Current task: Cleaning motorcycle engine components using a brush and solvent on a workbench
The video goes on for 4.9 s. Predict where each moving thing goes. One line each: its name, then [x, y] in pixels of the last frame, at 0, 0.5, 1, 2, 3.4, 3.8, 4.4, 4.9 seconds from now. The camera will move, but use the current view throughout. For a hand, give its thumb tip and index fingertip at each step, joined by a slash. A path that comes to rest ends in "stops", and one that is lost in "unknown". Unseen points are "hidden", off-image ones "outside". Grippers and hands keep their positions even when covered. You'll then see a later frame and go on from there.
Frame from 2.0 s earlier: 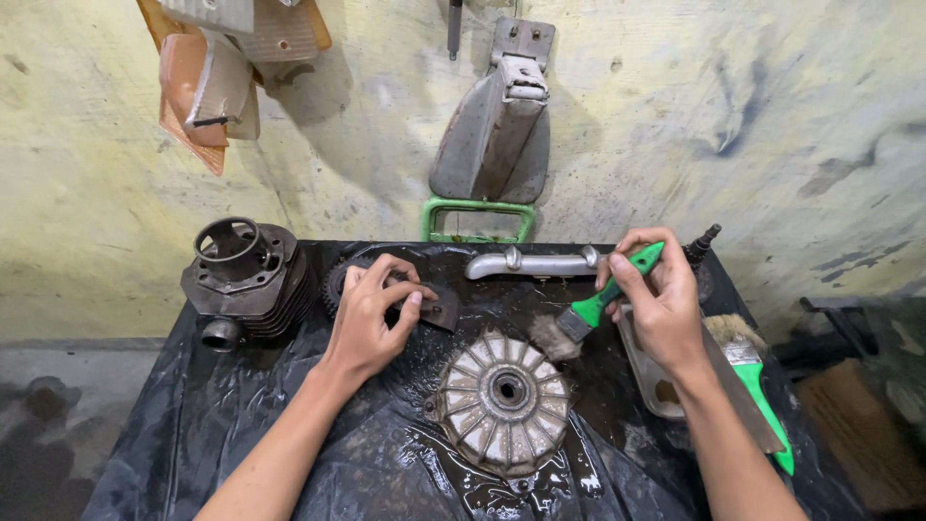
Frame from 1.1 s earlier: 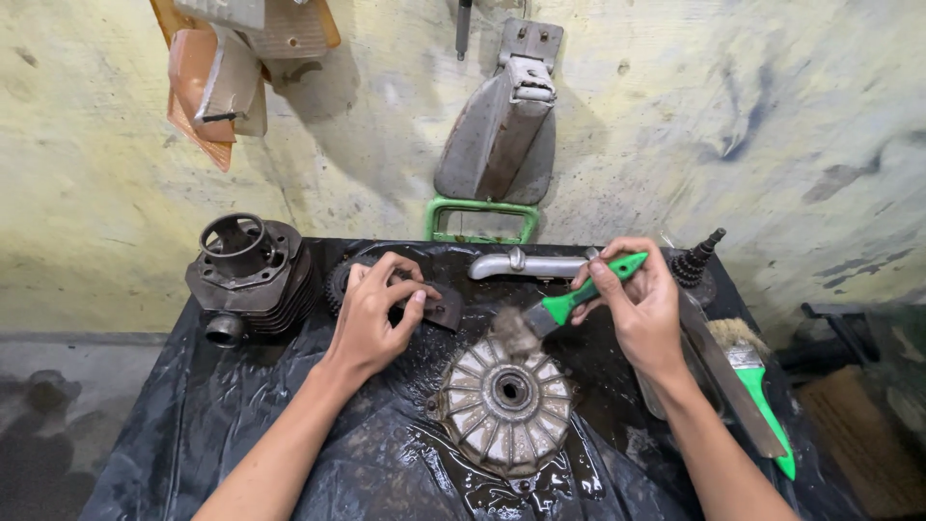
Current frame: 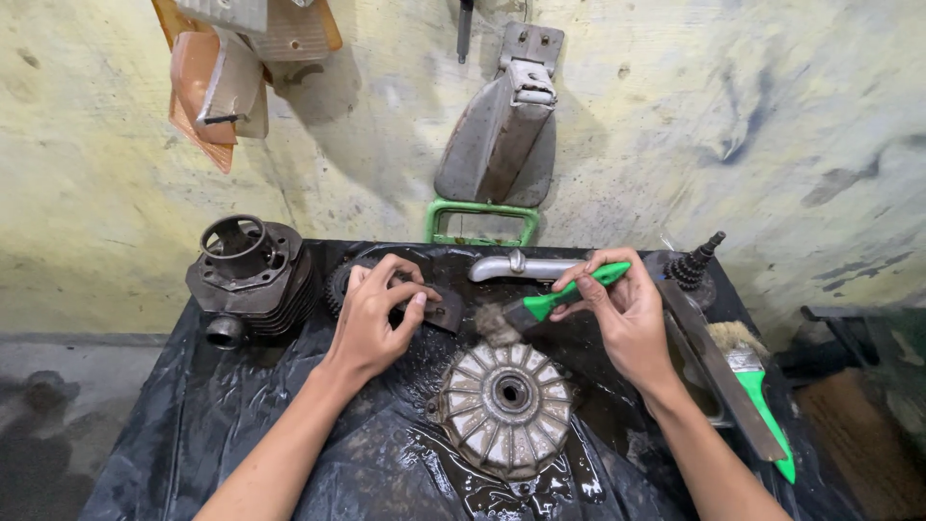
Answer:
green-handled brush with dirty bristles: [551, 301] [538, 313] [549, 318] [542, 325] [565, 336] [559, 336] [534, 351] [555, 349]
right hand: [584, 276]/[590, 271] [565, 293]/[576, 285] [578, 288]/[587, 278] [569, 297]/[577, 288] [592, 299]/[603, 281] [581, 295]/[590, 284] [530, 326]/[531, 303] [550, 302]/[557, 289]

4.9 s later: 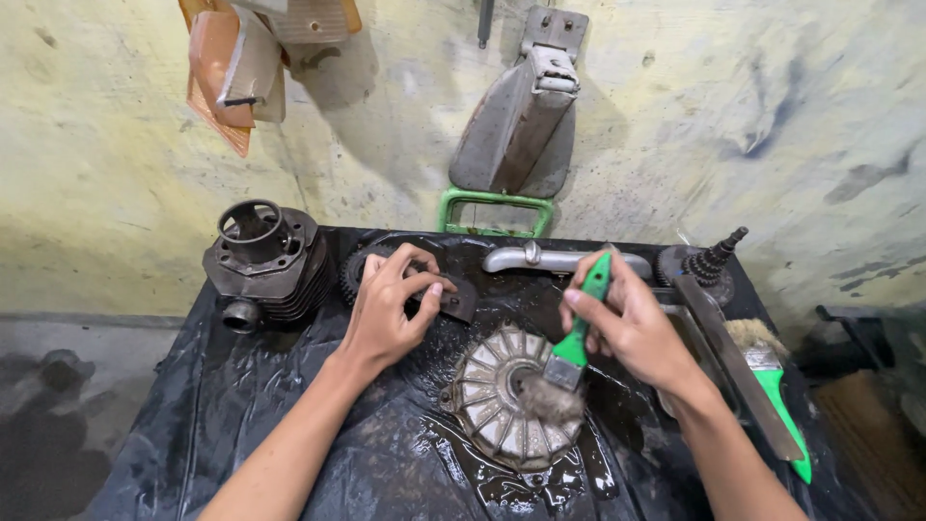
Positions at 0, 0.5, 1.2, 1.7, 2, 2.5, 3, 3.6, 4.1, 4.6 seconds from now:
green-handled brush with dirty bristles: [573, 342] [592, 316] [567, 316] [593, 335] [537, 326] [590, 333] [511, 345] [567, 323] [562, 381] [519, 332]
right hand: [569, 294]/[576, 282] [594, 273]/[605, 263] [567, 280]/[579, 274] [586, 297]/[594, 292] [536, 314]/[549, 303] [586, 293]/[595, 289] [523, 344]/[512, 337] [572, 304]/[569, 296] [558, 359]/[552, 360] [514, 329]/[516, 324]

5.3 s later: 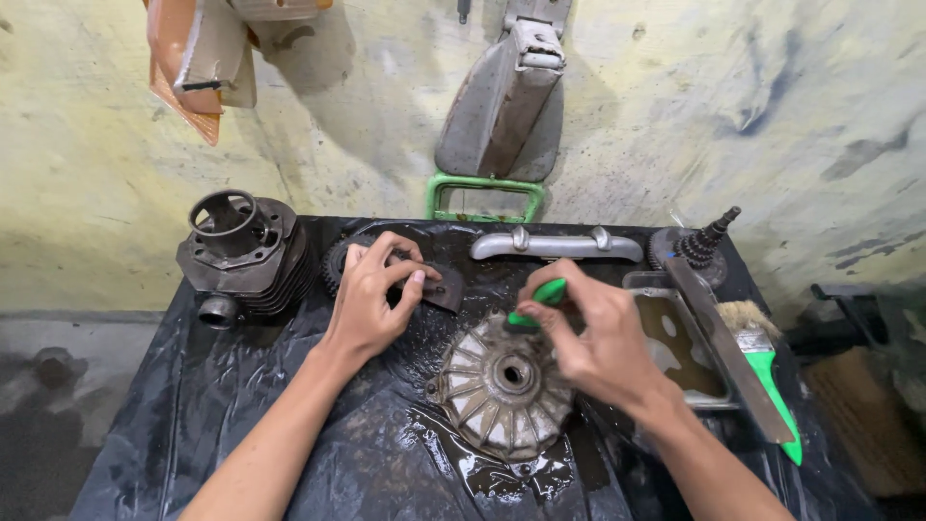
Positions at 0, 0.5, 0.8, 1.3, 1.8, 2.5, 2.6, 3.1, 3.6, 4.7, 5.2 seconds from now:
green-handled brush with dirty bristles: [527, 314] [562, 359] [530, 315] [534, 376] [506, 333] [501, 348] [517, 378] [516, 326] [591, 329] [533, 396] [496, 335]
right hand: [539, 309]/[531, 303] [562, 339]/[557, 344] [525, 313]/[523, 310] [546, 367]/[552, 369] [514, 334]/[506, 329] [500, 345]/[500, 343] [525, 359]/[531, 359] [538, 325]/[529, 317] [585, 306]/[578, 305] [541, 380]/[540, 384] [497, 345]/[496, 339]

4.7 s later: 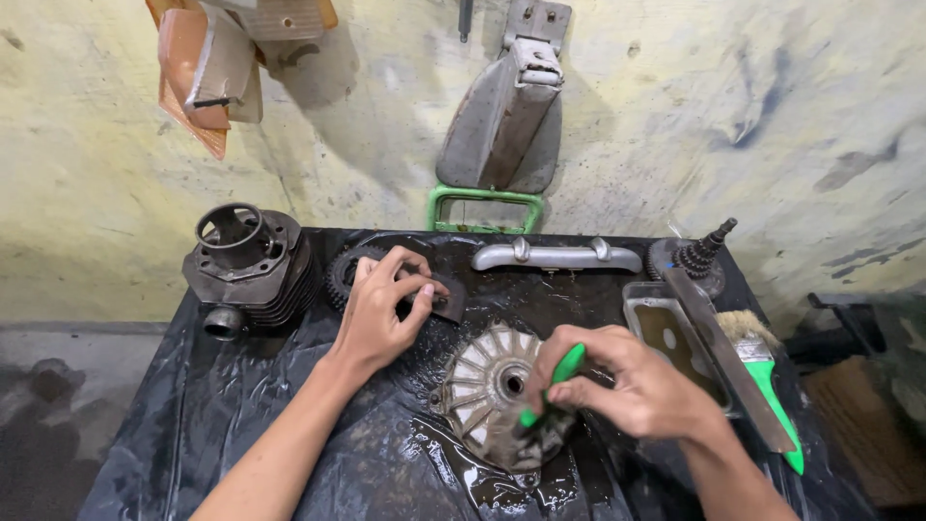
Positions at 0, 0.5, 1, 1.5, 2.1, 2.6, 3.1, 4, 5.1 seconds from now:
green-handled brush with dirty bristles: [538, 404] [500, 344] [532, 394] [511, 479] [669, 413] [691, 414] [702, 423] [700, 430] [647, 415]
round finned silver engine cover: [508, 398] [508, 398] [508, 398] [508, 398] [508, 398] [513, 396] [511, 396] [449, 404] [257, 410]
left hand: [429, 286]/[444, 295] [435, 288]/[440, 297] [430, 285]/[444, 292] [430, 287]/[445, 294] [478, 351]/[468, 337] [536, 416]/[501, 386] [542, 419]/[497, 409] [473, 416]/[444, 389] [286, 416]/[253, 411]
right hand: [546, 388]/[545, 392] [502, 354]/[501, 348] [537, 398]/[538, 401] [503, 513]/[511, 495] [689, 442]/[693, 424] [686, 439]/[681, 433] [700, 450]/[696, 441] [682, 444]/[690, 449] [636, 444]/[637, 435]

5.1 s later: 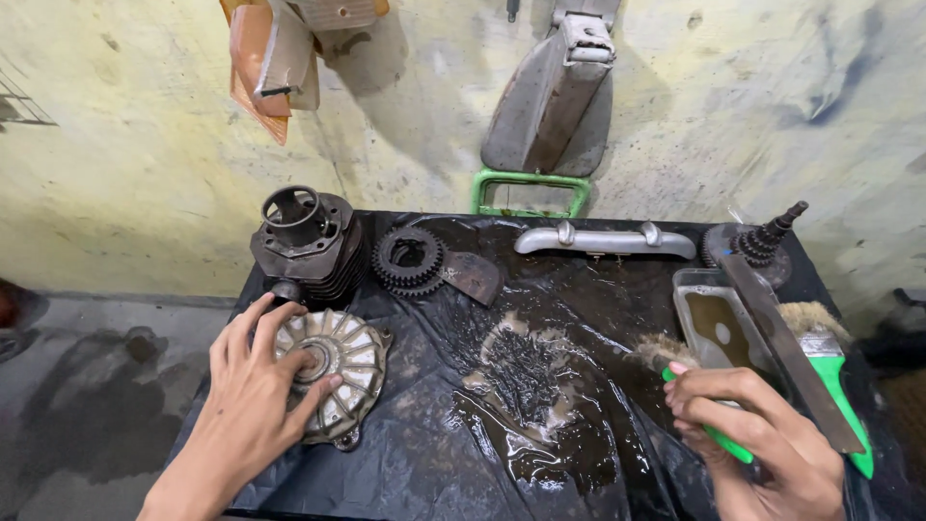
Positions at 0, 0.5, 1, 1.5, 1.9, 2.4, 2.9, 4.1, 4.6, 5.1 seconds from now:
green-handled brush with dirty bristles: [692, 395] [689, 394] [656, 388] [618, 284] [559, 267] [609, 282] [672, 300] [603, 268] [590, 274] [622, 268]
small dark half-round metal plate: [470, 276] [470, 276] [470, 276] [470, 276] [470, 274] [525, 306] [551, 314] [543, 317] [545, 317] [551, 315]
left hand: [339, 381]/[311, 374] [288, 357]/[261, 323] [252, 383]/[251, 367] [275, 381]/[280, 365] [406, 399]/[411, 379] [440, 394]/[452, 378] [524, 315]/[524, 301] [531, 352]/[509, 300] stops
right hand: [678, 423]/[680, 415] [675, 412]/[668, 404] [659, 397]/[625, 387] [529, 297]/[522, 268] [465, 300]/[505, 269] [536, 337]/[553, 288] [684, 296]/[673, 301] [633, 229]/[621, 234] [628, 239]/[615, 243] [660, 233]/[651, 235]

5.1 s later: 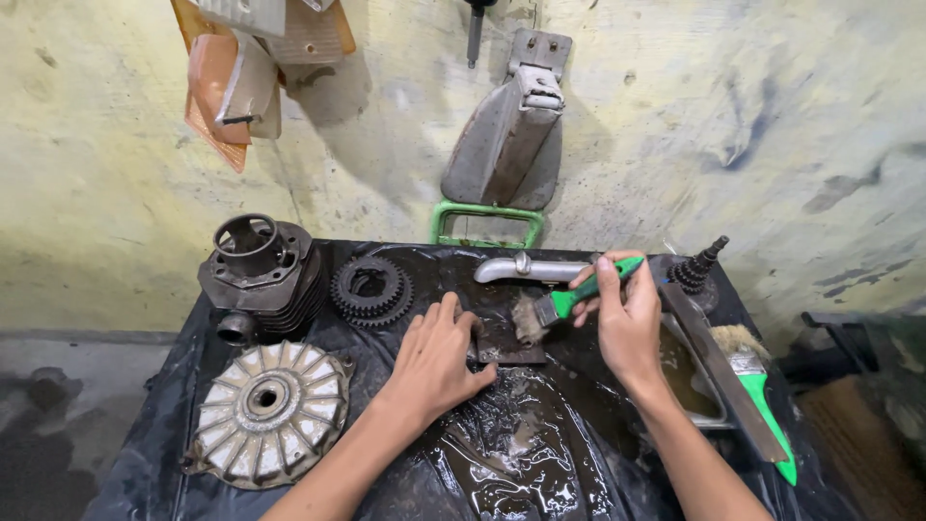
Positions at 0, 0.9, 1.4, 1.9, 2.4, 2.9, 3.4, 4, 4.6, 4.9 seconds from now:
green-handled brush with dirty bristles: [574, 295] [560, 300] [551, 300] [552, 301] [581, 291] [606, 288] [602, 291] [618, 301] [609, 309] [605, 310]
small dark half-round metal plate: [509, 342] [518, 338] [518, 336] [521, 331] [527, 327] [530, 324] [527, 325] stops
left hand: [489, 372]/[471, 334] [484, 373]/[465, 355] [487, 367]/[481, 366] [485, 353]/[482, 355] [485, 352]/[481, 351] [507, 351]/[506, 339] [520, 355]/[500, 314] stops
right hand: [607, 262]/[599, 265] [598, 268]/[587, 272] [598, 271]/[585, 272] [593, 271]/[582, 274] [621, 260]/[610, 264] [642, 258]/[633, 263] [645, 258]/[632, 263] [648, 257]/[641, 263] [643, 265]/[635, 270] [640, 264]/[632, 269]

